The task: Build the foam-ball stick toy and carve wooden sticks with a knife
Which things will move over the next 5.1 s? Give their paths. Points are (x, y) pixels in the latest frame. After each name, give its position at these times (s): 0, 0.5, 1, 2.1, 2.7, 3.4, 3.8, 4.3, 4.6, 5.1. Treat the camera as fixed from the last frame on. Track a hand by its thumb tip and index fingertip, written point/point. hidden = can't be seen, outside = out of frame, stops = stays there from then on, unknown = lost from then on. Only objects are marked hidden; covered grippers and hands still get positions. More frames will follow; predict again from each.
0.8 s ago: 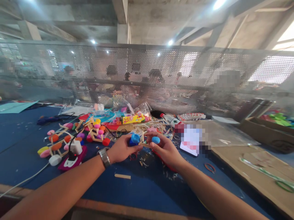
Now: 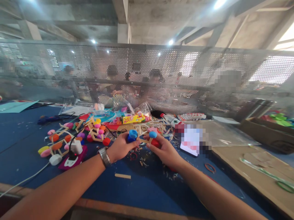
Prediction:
stick toy with blue and red foam balls: (143, 137) (137, 136) (139, 127) (97, 147) (95, 144) stops
left hand: (146, 142)/(138, 142) (141, 135)/(135, 137) (150, 161)/(143, 159) (154, 192)/(155, 192) (146, 172)/(150, 173) (146, 176)/(135, 171) (142, 166)/(132, 167) (144, 164)/(134, 165) (146, 161)/(135, 163) (143, 145)/(134, 151)
right hand: (144, 143)/(143, 138) (142, 147)/(144, 145) (146, 138)/(147, 138) (111, 157)/(113, 154) (106, 156)/(111, 151) (136, 140)/(143, 150) (149, 133)/(152, 134) (148, 124)/(148, 121) unknown

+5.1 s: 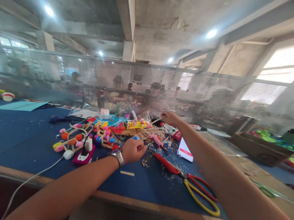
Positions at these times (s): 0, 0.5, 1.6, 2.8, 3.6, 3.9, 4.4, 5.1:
bunch of long thin wooden sticks: (156, 121) (154, 135) (146, 128) (141, 125) (142, 123) (147, 129) (150, 137) (149, 139)
left hand: (146, 147)/(138, 152) (147, 141)/(143, 144) (142, 134)/(138, 140) (139, 133)/(138, 133) (139, 131)/(133, 138) (142, 134)/(135, 142) (143, 141)/(142, 145) (141, 142)/(137, 148)
right hand: (157, 116)/(159, 115) (163, 128)/(160, 130) (155, 135)/(156, 133) (157, 132)/(157, 132) (158, 135)/(159, 133) (158, 136)/(159, 134) (156, 136)/(154, 131) (154, 136)/(156, 143)

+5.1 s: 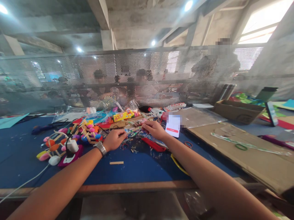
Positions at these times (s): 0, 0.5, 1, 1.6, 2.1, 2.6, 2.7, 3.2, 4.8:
bunch of long thin wooden sticks: (135, 129) (136, 128) (139, 125) (136, 119) (136, 119) (136, 118) (136, 118) (136, 119) (135, 122)
left hand: (127, 133)/(125, 140) (127, 133)/(125, 139) (127, 132)/(125, 139) (116, 121)/(115, 121) (107, 118)/(107, 120) (107, 117)/(108, 115) (107, 117)/(109, 115) (111, 118)/(112, 117) (123, 124)/(122, 124)
right hand: (139, 125)/(143, 131) (142, 121)/(141, 121) (150, 114)/(148, 113) unknown

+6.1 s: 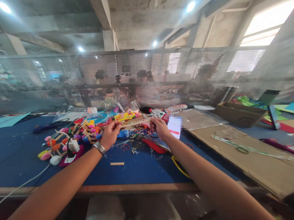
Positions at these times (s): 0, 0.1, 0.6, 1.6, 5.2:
left hand: (123, 124)/(122, 125) (122, 124)/(121, 124) (120, 123)/(119, 124) (117, 122)/(118, 124) (113, 121)/(116, 122)
right hand: (148, 117)/(146, 117) (147, 118)/(145, 118) (146, 119)/(144, 120) (146, 118)/(148, 129) (162, 187)/(165, 196)

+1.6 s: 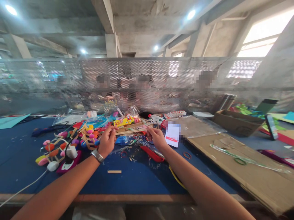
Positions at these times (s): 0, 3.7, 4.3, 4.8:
bunch of long thin wooden sticks: (131, 130) (129, 134) (136, 151) (125, 177)
left hand: (116, 128)/(117, 130) (113, 127)/(115, 128) (129, 139)/(134, 140) (111, 170)/(113, 169)
right hand: (145, 125)/(147, 136) (159, 199)/(163, 208) (143, 156)/(135, 152) (134, 176)/(128, 177)

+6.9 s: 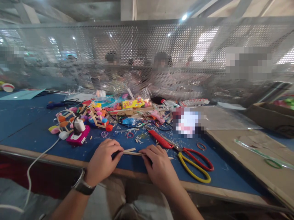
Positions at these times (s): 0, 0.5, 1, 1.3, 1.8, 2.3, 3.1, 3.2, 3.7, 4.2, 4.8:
right hand: (144, 154)/(138, 153) (139, 154)/(131, 150) (137, 153)/(132, 153) stops

